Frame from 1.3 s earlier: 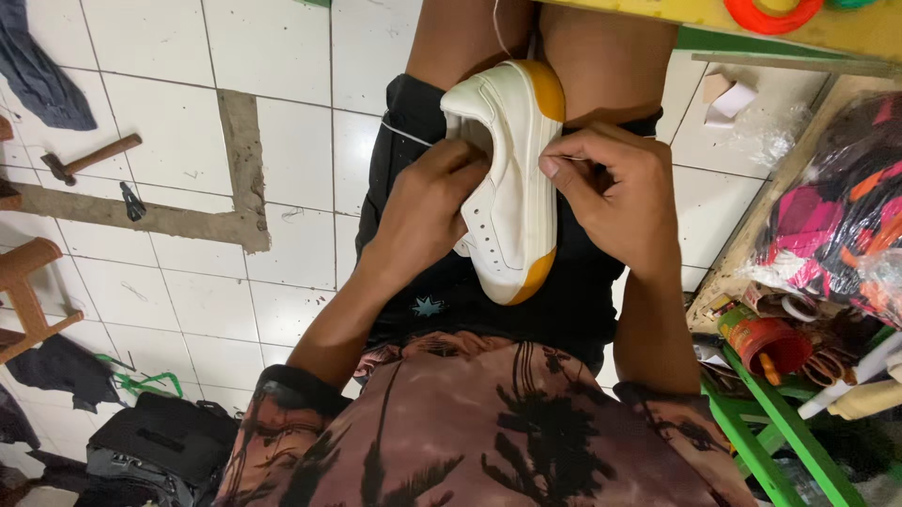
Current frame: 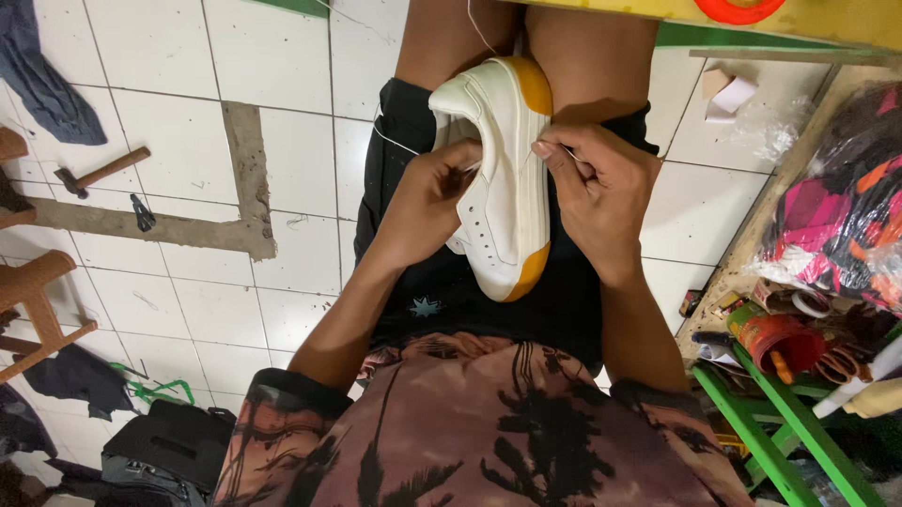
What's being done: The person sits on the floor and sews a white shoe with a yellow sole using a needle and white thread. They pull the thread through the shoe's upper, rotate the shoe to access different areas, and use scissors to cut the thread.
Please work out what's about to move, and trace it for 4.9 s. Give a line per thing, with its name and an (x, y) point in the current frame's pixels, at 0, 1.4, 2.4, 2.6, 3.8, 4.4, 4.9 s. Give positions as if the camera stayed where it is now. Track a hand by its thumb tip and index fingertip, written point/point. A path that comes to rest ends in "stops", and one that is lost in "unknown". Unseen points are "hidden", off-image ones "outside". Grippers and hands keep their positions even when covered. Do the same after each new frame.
left hand: (502, 181)/(519, 168) (508, 174)/(520, 170) (503, 162)/(511, 156) (501, 160)/(512, 155) (505, 162)/(515, 162) (507, 167)/(517, 163) (497, 172)/(512, 168)
right hand: (545, 139)/(542, 155) (553, 151)/(559, 146) (549, 176)/(527, 165) (552, 175)/(528, 162) (551, 173)/(523, 170) (535, 166)/(527, 177) (531, 170)/(530, 174)

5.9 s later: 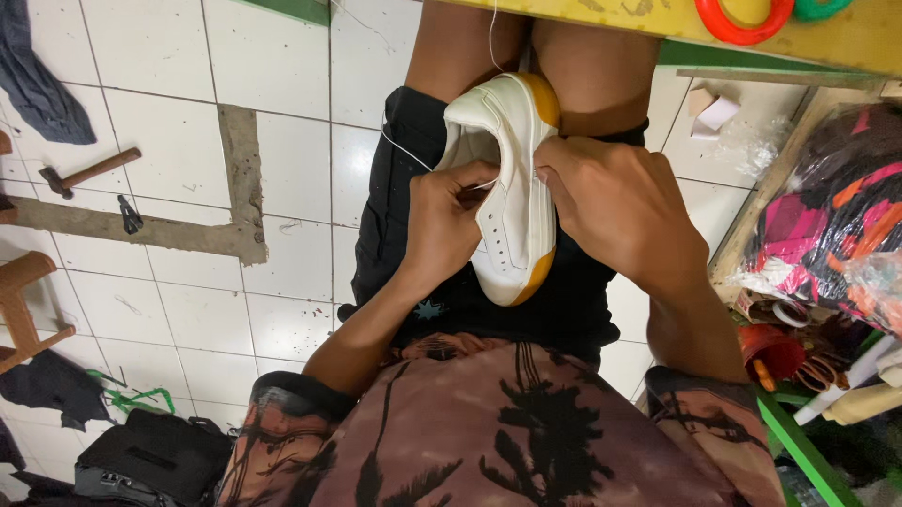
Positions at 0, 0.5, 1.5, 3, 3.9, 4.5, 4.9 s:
white shoe with yellow sole: (513, 189) (516, 187) (512, 186) (514, 181) (513, 176) stops
sewing awl needle with brown handle: (569, 149) (551, 170) hidden (553, 168) hidden hidden hidden
left hand: (513, 195)/(521, 182) (515, 176)/(525, 175) (525, 182)/(486, 200) (472, 183)/(489, 208) (505, 166)/(517, 151) (528, 173)/(529, 179) (521, 171)/(521, 183)
right hand: (550, 180)/(567, 191) (567, 160)/(557, 185) (561, 212)/(545, 191) (564, 186)/(555, 176) (554, 161)/(556, 160) (557, 156)/(547, 171) (559, 158)/(538, 169)

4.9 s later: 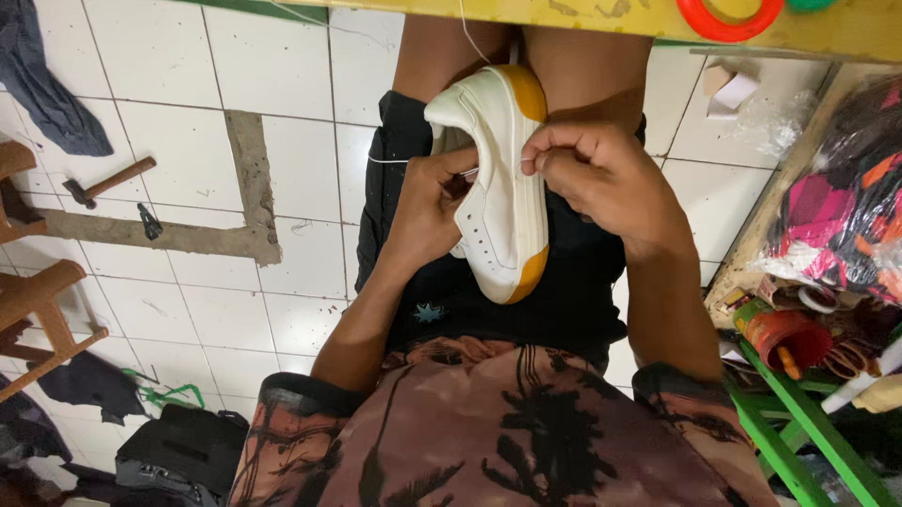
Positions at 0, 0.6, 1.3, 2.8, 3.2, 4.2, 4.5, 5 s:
white shoe with yellow sole: (500, 183) (500, 184) (502, 184) (475, 217) (490, 228) (512, 219) (510, 220) (446, 231)
scissors with red and green handles: (751, 16) (751, 16) (751, 16) (691, 54) (536, 336) (574, 303) (570, 300) (579, 321)
white thread: (393, 161) (394, 160) (396, 160) (354, 191) (354, 202) (368, 219) (371, 218) (340, 213)
left hand: (504, 183)/(506, 194) (505, 180)/(518, 175) (503, 177)/(515, 170) (444, 198)/(447, 186) (467, 221)/(469, 216) (496, 274)/(495, 276) (496, 278)/(494, 283) (402, 257)/(402, 259)
right hand: (545, 167)/(524, 179) (548, 176)/(532, 178) (549, 183)/(530, 177) (731, 89)/(822, 83) (551, 385)/(519, 313) (597, 339)/(546, 287) (574, 334)/(545, 284) (565, 356)/(555, 301)

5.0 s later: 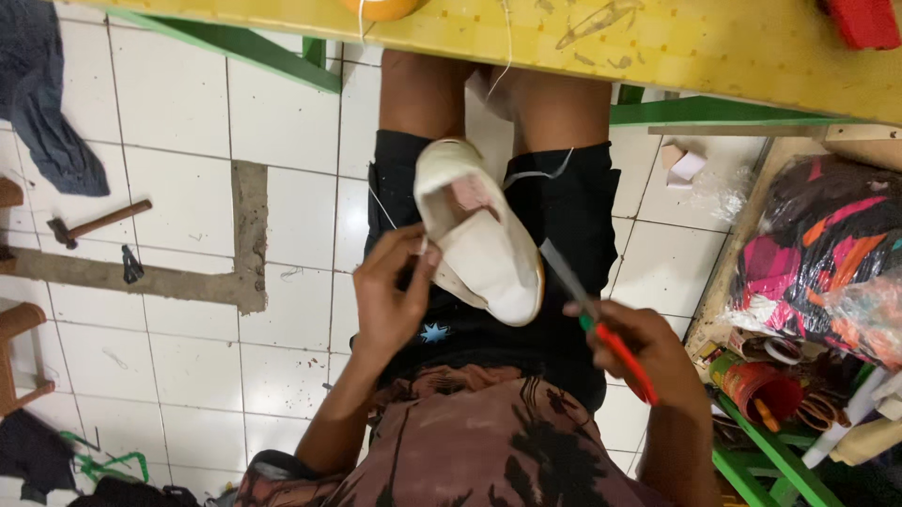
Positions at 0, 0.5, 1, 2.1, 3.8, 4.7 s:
white shoe with yellow sole: (479, 234) (466, 238) (462, 254) (441, 258) (467, 247) (453, 237)
scissors with red and green handles: (595, 321) (532, 302) (524, 298) (510, 274) (723, 60) (733, 58)
white thread: (386, 214) (433, 194) (479, 174) (444, 184) hidden hidden
left hand: (438, 256)/(438, 258) (421, 213)/(416, 214) (479, 193)/(478, 190) (450, 191)/(447, 212) (427, 169)/(375, 216) (355, 218)/(302, 168)
right hand: (584, 354)/(569, 309) (521, 328)/(534, 276) (524, 335)/(530, 279) (512, 305)/(505, 246) (756, 31)/(800, 8) (568, 269)/(525, 227)

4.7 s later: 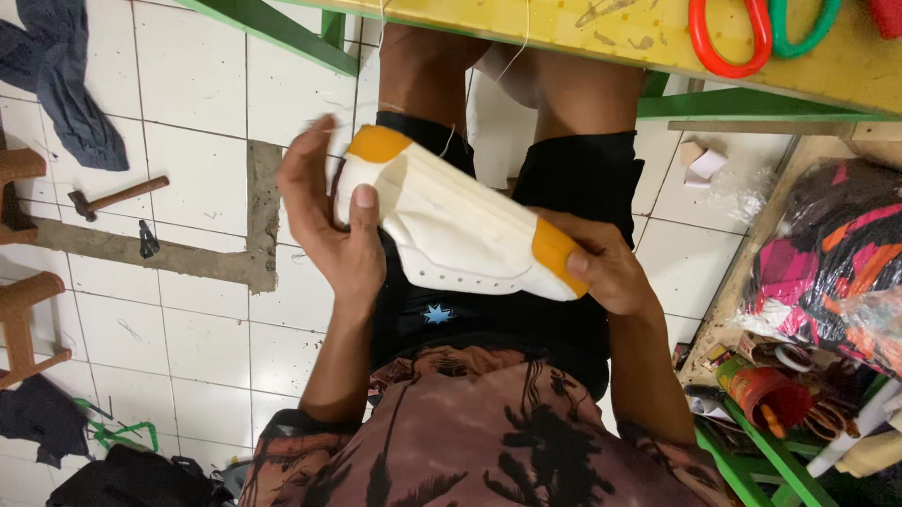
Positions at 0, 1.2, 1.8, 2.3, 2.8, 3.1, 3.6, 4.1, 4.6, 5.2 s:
white shoe with yellow sole: (458, 218) (465, 172) (485, 201) (473, 234) (480, 246) (493, 251) (516, 256) (528, 220) (555, 216) (542, 219)
white thread: hidden (406, 212) (389, 230) (406, 243) (422, 255) (416, 273) (409, 294) (420, 263) (419, 302) (434, 292)
left hand: (360, 193)/(310, 142) (488, 272)/(493, 211) (492, 294)/(516, 261) (470, 286)/(454, 237) (487, 292)/(501, 280) (459, 294)/(435, 292) (455, 329)/(431, 340) (466, 317)/(446, 323) (494, 358)/(485, 322) (531, 358)/(488, 384)
right hand: (573, 257)/(532, 214) (548, 301)/(531, 217) (567, 277)/(550, 202) (554, 249)/(513, 205) (557, 227)/(501, 211) (577, 217)/(538, 230) (605, 206)/(558, 215) (580, 274)/(544, 215) (635, 236)/(570, 178) (617, 257)/(533, 228)

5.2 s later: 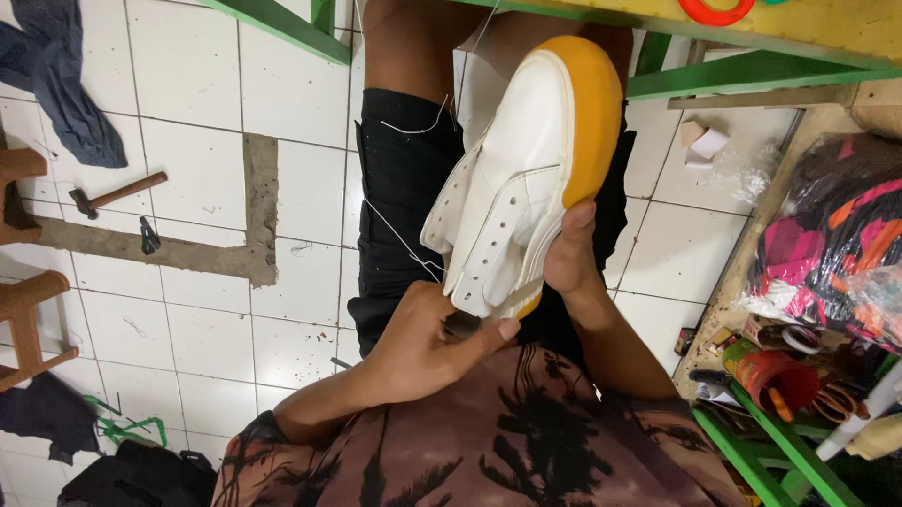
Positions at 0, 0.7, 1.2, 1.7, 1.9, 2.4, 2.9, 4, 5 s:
white shoe with yellow sole: (524, 180) (518, 191) (517, 193) (517, 197) (521, 200) (536, 212) (546, 216) (524, 228) (521, 230)
white thread: (403, 242) (369, 211) stops
left hand: (514, 321)/(471, 349) (498, 293)/(511, 302) (514, 259)/(503, 292) (505, 269)/(497, 292) (520, 271)/(517, 278) (540, 285)/(508, 293) (550, 283)/(551, 254) (540, 276)/(545, 217) (538, 251)/(564, 233)
right hand: (602, 217)/(518, 194) (566, 253)/(525, 188) (542, 260)/(545, 183) (535, 269)/(540, 207) (536, 275)/(537, 225) (550, 257)/(551, 254) (580, 278)/(581, 214) (596, 293)/(589, 207) (572, 277)/(583, 207)

